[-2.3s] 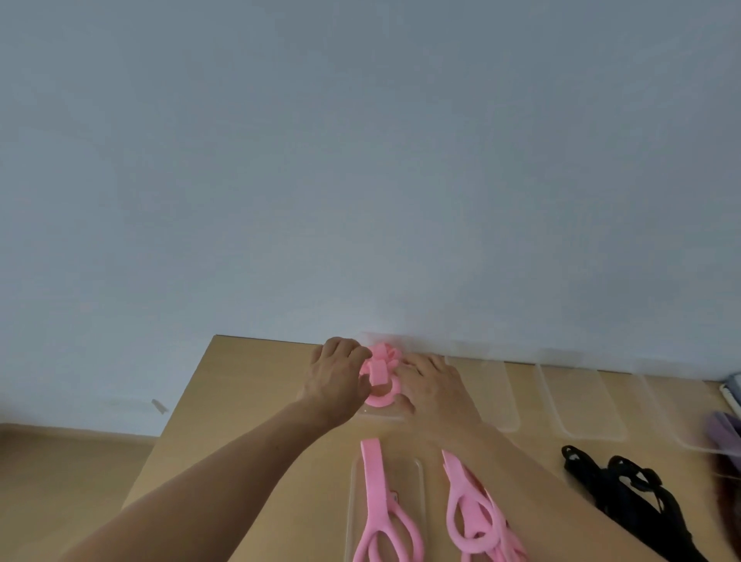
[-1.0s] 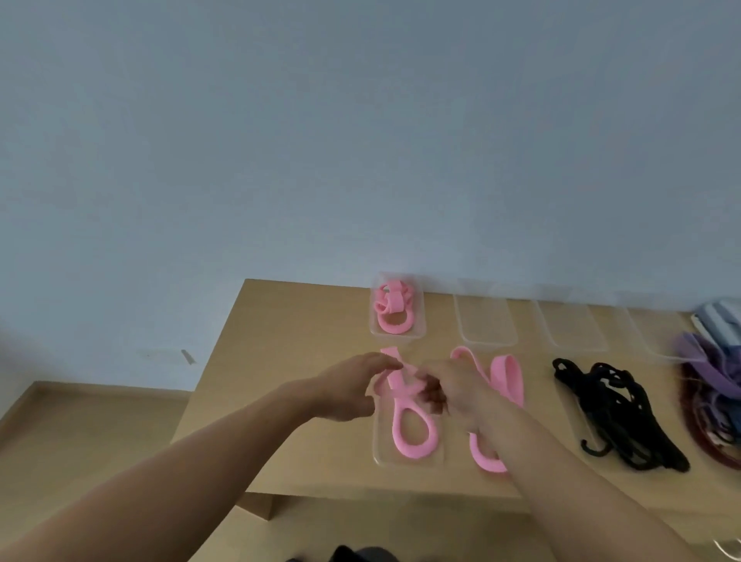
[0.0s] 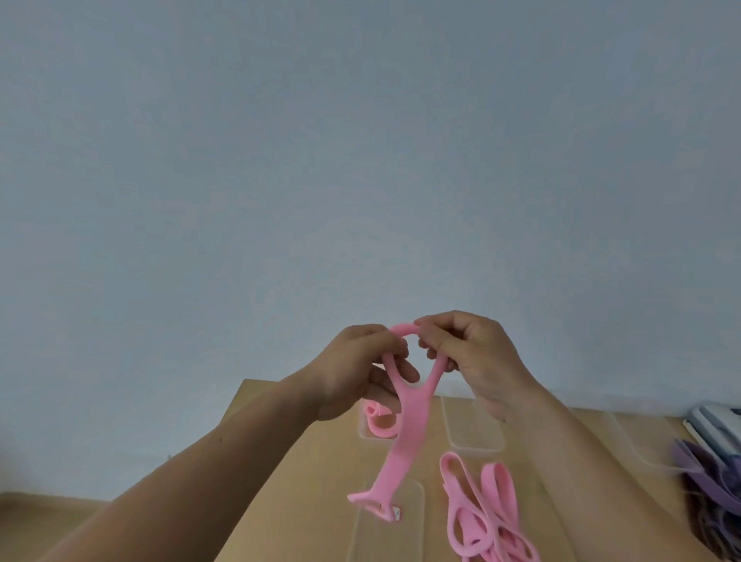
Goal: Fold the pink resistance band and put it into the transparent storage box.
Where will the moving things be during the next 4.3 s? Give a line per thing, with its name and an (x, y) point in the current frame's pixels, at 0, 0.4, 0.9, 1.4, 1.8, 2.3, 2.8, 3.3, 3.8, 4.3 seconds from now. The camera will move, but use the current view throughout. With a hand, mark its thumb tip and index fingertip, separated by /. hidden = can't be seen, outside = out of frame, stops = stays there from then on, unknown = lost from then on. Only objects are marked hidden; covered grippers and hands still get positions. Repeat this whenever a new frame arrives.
pink resistance band with loop handles: (408, 429) (401, 431) (398, 407) (391, 432) (386, 381) (388, 418) (385, 393) (390, 409) (388, 391) (391, 394)
left hand: (403, 350)/(404, 361) (392, 343)/(385, 347) (393, 363)/(386, 370) (387, 359)/(391, 362) (388, 352)/(381, 338) (386, 353)/(391, 378) (380, 373)/(381, 357) (389, 378)/(388, 365) (390, 372)/(388, 354) (393, 373)/(386, 366)
right hand: (420, 326)/(415, 331) (398, 346)/(402, 333) (397, 357)/(395, 357) (396, 363)/(395, 356) (396, 351)/(394, 342) (395, 367)/(386, 359) (393, 357)/(390, 357) (394, 366)/(393, 352) (395, 371)/(395, 342) (395, 368)/(394, 350)

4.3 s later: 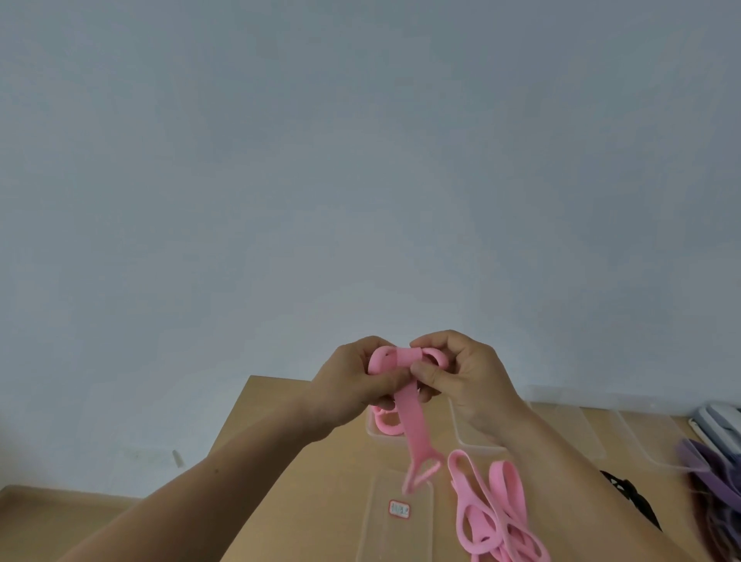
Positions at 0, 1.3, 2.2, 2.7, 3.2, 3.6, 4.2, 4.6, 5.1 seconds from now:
pink resistance band with loop handles: (408, 394) (402, 410) (404, 401) (404, 397) (401, 396) (403, 395) (395, 385) (400, 388) (395, 399)
left hand: (410, 373)/(402, 366) (399, 395)/(393, 368) (408, 385)/(399, 362) (405, 369)/(404, 367) (403, 380)/(400, 362) (398, 393)/(394, 377) (398, 387)/(392, 369) (398, 403)/(399, 364) (392, 385)/(405, 404)
right hand: (412, 368)/(411, 350) (403, 376)/(402, 352) (405, 366)/(406, 367) (406, 381)/(416, 351) (411, 358)/(407, 363) (404, 367)/(409, 349) (399, 393)/(396, 375) (403, 369)/(403, 364) (395, 401)/(395, 368)

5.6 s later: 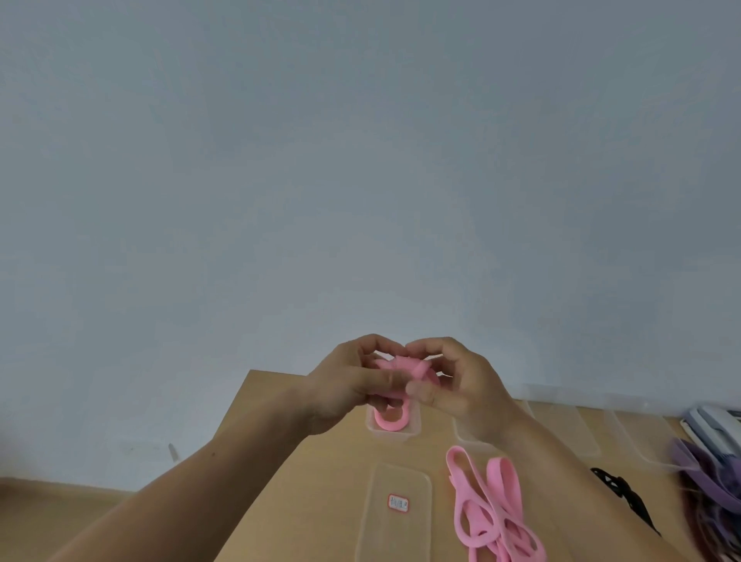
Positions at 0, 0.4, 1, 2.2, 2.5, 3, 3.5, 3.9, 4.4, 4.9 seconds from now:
pink resistance band with loop handles: (408, 370) (403, 365) (381, 371) (408, 391) (405, 403) (386, 423) (394, 420) stops
left hand: (409, 385)/(406, 363) (408, 382)/(406, 355) (378, 363)/(396, 371) (351, 391)/(352, 399) (366, 402)/(361, 390) (372, 423)/(371, 411) (386, 418)/(390, 389) (393, 419)/(391, 399) (382, 427)/(390, 404) (356, 498)/(363, 479)
right hand: (409, 388)/(408, 351) (411, 371)/(409, 351) (402, 358)/(407, 359) (416, 407)/(417, 393) (419, 418)/(415, 404) (390, 426)/(389, 416) (393, 424)/(400, 411) (408, 424)/(408, 421) (408, 429)/(407, 415) (395, 504)/(426, 510)

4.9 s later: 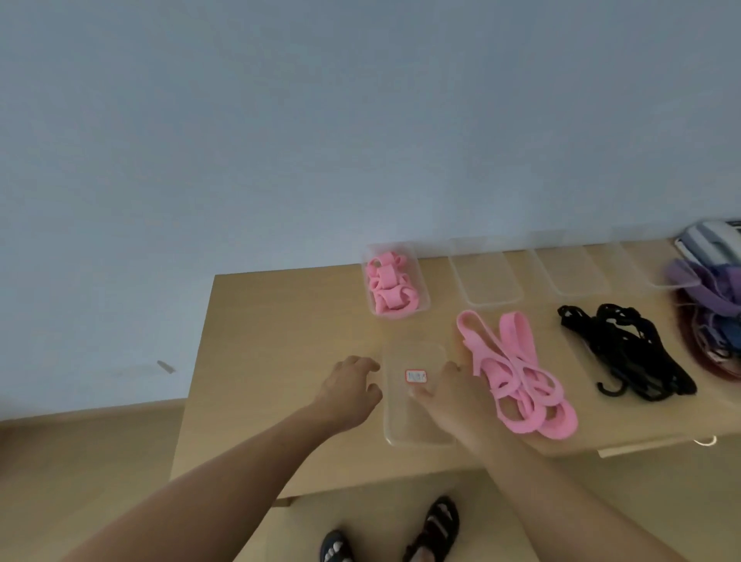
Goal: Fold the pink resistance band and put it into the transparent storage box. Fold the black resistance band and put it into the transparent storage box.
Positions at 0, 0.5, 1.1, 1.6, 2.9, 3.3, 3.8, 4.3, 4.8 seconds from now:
transparent lid with label: (416, 392) (414, 395) (404, 301) (392, 273) (402, 274) (401, 271) (403, 264) (407, 266) (410, 252)
left hand: (373, 385)/(376, 364) (362, 393)/(364, 370) (361, 302)/(366, 311) (360, 277)/(364, 280) (416, 284)/(391, 253) (416, 283)/(389, 252) (405, 272)/(389, 248) (410, 274)/(388, 251) (407, 284)/(383, 257)
right hand: (415, 382)/(445, 379) (408, 401)/(449, 384) (414, 293)/(420, 295) (398, 252)/(402, 269) (408, 247)/(414, 264) (407, 254)/(408, 266) (422, 297)/(427, 308) (424, 310)/(425, 318) (421, 296)/(423, 311)

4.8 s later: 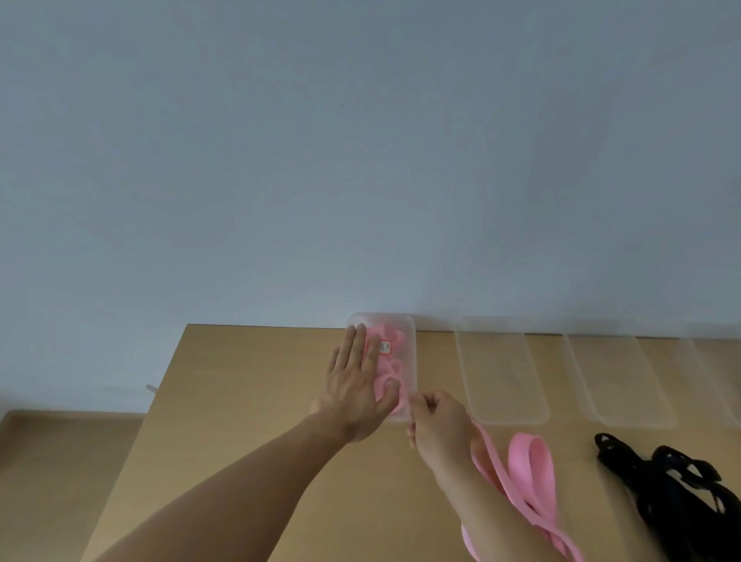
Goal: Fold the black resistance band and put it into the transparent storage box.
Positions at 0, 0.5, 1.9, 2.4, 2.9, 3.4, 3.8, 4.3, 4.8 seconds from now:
transparent lid with label: (383, 366) (397, 394) hidden hidden hidden hidden hidden hidden hidden
pink resistance band with loop handles: (500, 481) (500, 481) (491, 446) (540, 457) (534, 484) (553, 495) (561, 494) (567, 480) (583, 500)
left hand: (392, 378)/(372, 332) (402, 372)/(402, 332) (619, 456)/(613, 478) (733, 443)/(680, 496) outside/(691, 545) outside/(656, 560) outside (709, 559)/(690, 531) outside
right hand: (412, 391)/(411, 412) (453, 380)/(450, 373) (643, 454)/(639, 435) (735, 444)/(731, 454) outside/(704, 558) outside outside outside outside

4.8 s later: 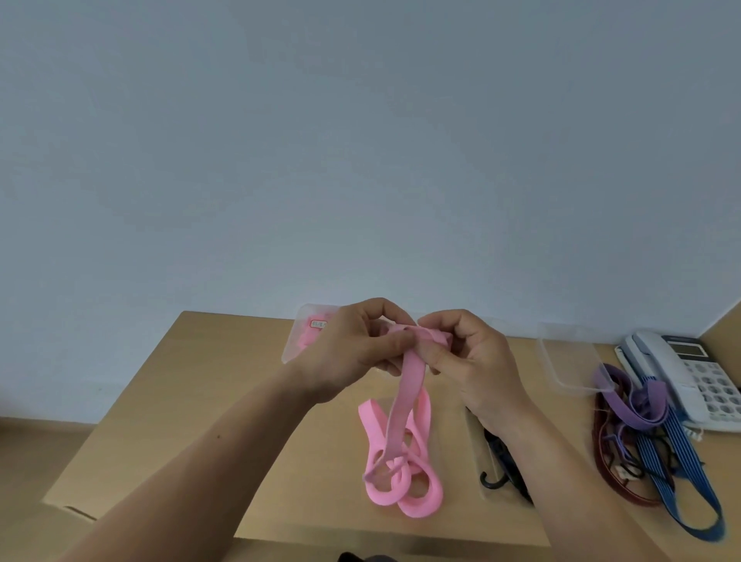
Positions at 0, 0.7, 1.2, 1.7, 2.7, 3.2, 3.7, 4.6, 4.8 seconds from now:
pink resistance band with loop handles: (410, 380) (418, 375) (415, 373) (414, 379) (410, 393) (424, 360) (416, 369) (422, 368) (421, 387)
left hand: (412, 335)/(409, 334) (420, 340)/(413, 342) (418, 333)/(415, 319) (424, 324)/(426, 340) (425, 344)/(422, 344) (420, 321)/(433, 333) (423, 340)/(413, 331) (429, 342)/(422, 346) (423, 347)/(423, 333)
right hand: (413, 343)/(420, 329) (419, 332)/(424, 329) (426, 325)/(421, 332) (423, 331)/(419, 320) (426, 336)/(427, 334) (430, 329)/(429, 328) (419, 351)/(427, 330) (414, 359)/(430, 334) (425, 354)/(432, 327)

